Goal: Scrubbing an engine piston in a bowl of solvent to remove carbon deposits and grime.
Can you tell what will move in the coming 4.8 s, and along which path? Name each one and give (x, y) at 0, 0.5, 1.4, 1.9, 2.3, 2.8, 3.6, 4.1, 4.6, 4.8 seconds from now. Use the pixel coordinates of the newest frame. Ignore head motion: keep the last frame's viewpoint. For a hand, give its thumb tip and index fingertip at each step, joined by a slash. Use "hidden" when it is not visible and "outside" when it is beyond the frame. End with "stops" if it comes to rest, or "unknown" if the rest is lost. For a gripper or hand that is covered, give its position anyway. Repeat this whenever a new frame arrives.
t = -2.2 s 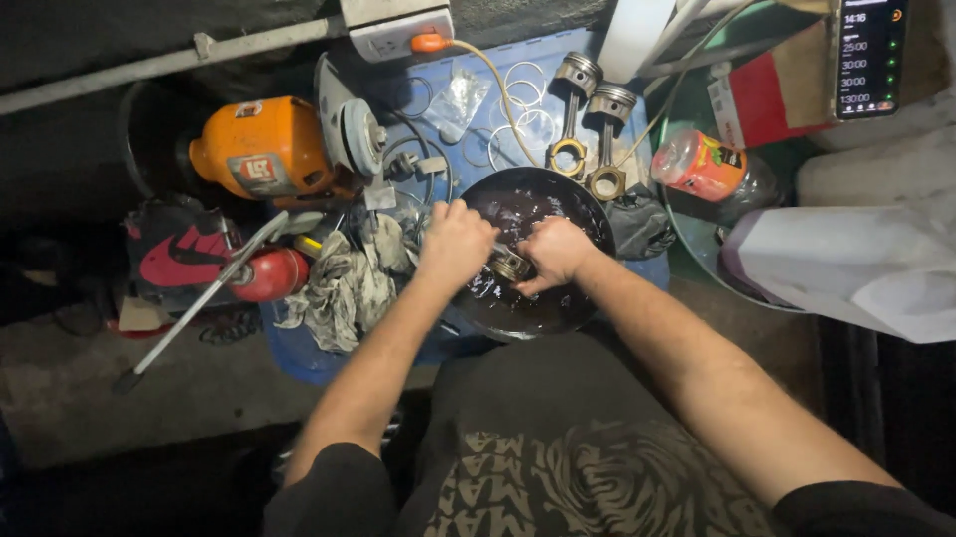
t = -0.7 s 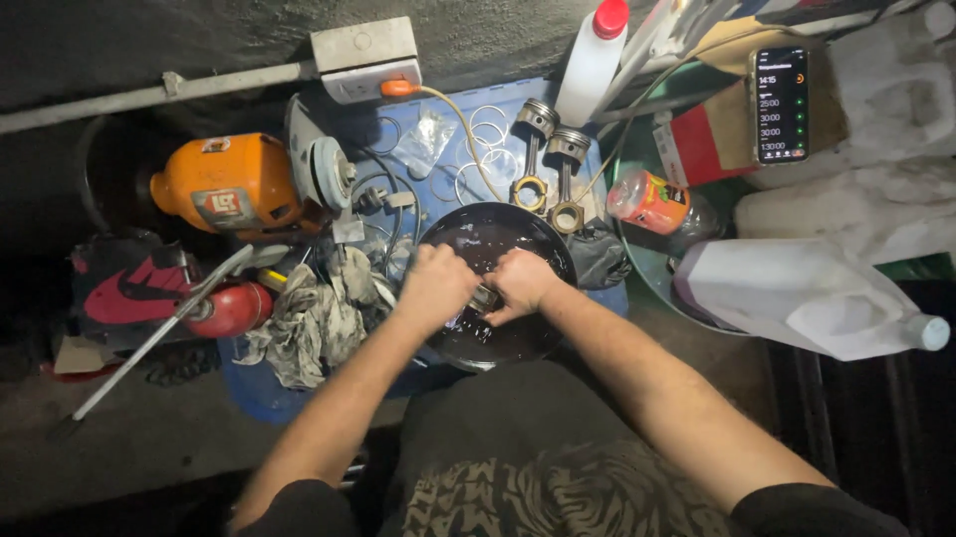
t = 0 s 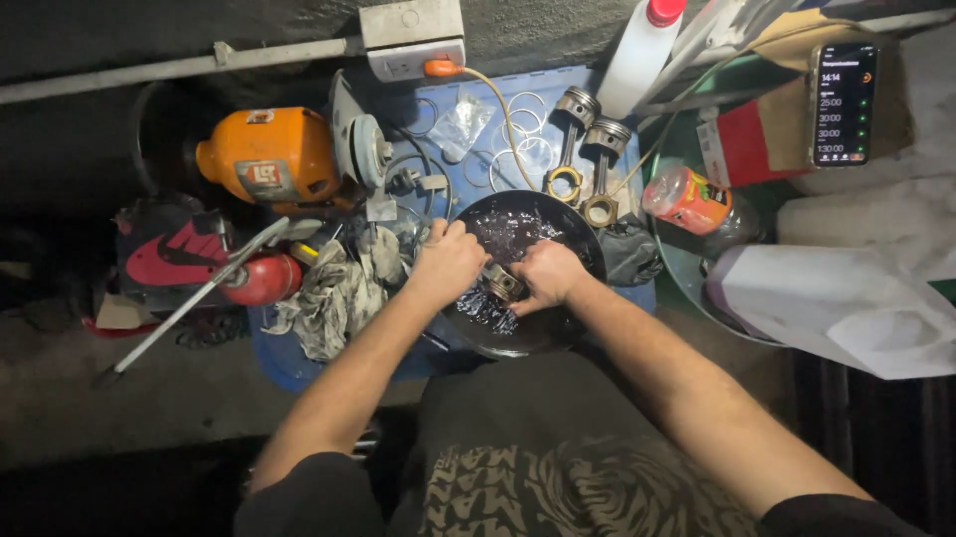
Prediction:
metal piston with connecting rod: (503, 282) (518, 286) (514, 288) (521, 292) (514, 287) (510, 288) (514, 283) (506, 287) (508, 289) (517, 288)
left hand: (487, 253)/(470, 260) (517, 274)/(501, 279) (517, 269)/(501, 273) (531, 280)/(511, 282) (516, 268)/(496, 271) (513, 270)/(492, 272) (523, 265)/(498, 268) (507, 263)/(490, 266) (509, 263)/(492, 268) (525, 271)/(506, 275)

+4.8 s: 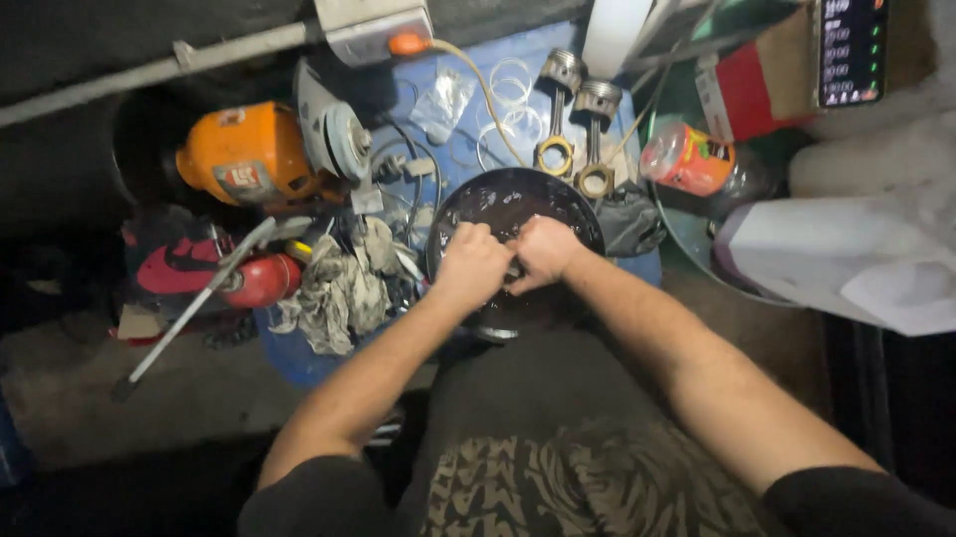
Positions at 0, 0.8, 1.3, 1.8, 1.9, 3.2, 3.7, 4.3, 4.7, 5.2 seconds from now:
metal piston with connecting rod: (514, 268) (500, 269) (500, 267) (516, 267) (505, 268) (504, 270) (502, 269) (498, 267) (499, 265) (497, 229)
thin curved piston ring piece: hidden hidden hidden hidden hidden hidden hidden hidden (473, 240) (454, 242)
left hand: (517, 252)/(499, 258) (492, 236)/(470, 245) (483, 232)/(461, 237) (522, 266)/(504, 271) (499, 244)/(483, 251) (494, 241)/(480, 252) (486, 231)/(472, 246) (477, 230)/(463, 240) (465, 220)/(447, 232) (462, 263)/(447, 287)
right hand: (511, 289)/(525, 258) (510, 294)/(526, 260) (508, 291)/(524, 260) (513, 290)/(527, 256) (508, 291)/(524, 259) (510, 293)/(528, 262) (510, 292)/(527, 263) (509, 292)/(527, 261) (508, 290)/(524, 260) (530, 244)/(526, 230)

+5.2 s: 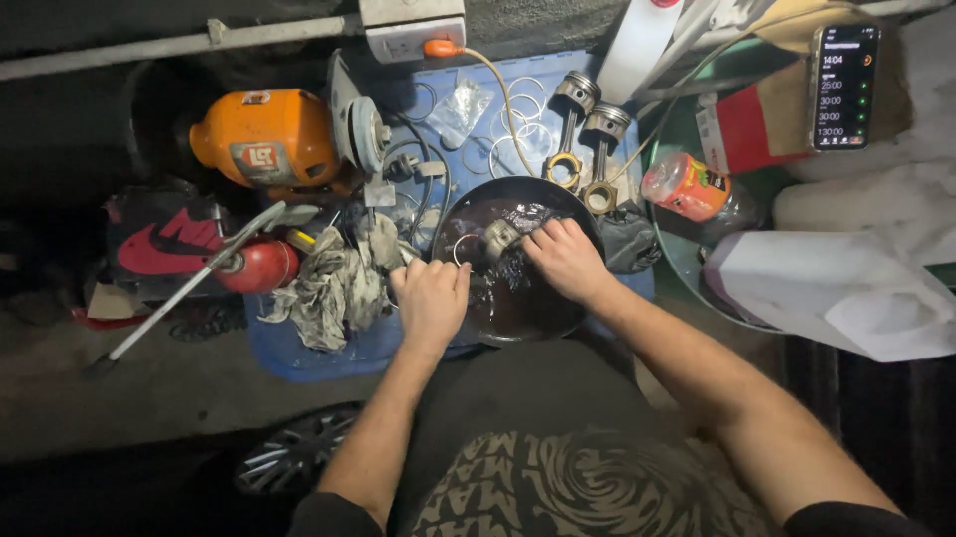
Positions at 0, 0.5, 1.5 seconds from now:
metal piston with connecting rod: (502, 237) (501, 247) (503, 261)
left hand: (471, 265)/(453, 288) (469, 259)/(450, 281) (462, 264)/(449, 269)
right hand: (533, 255)/(530, 241) (491, 282)/(520, 235) (506, 291)/(501, 241)

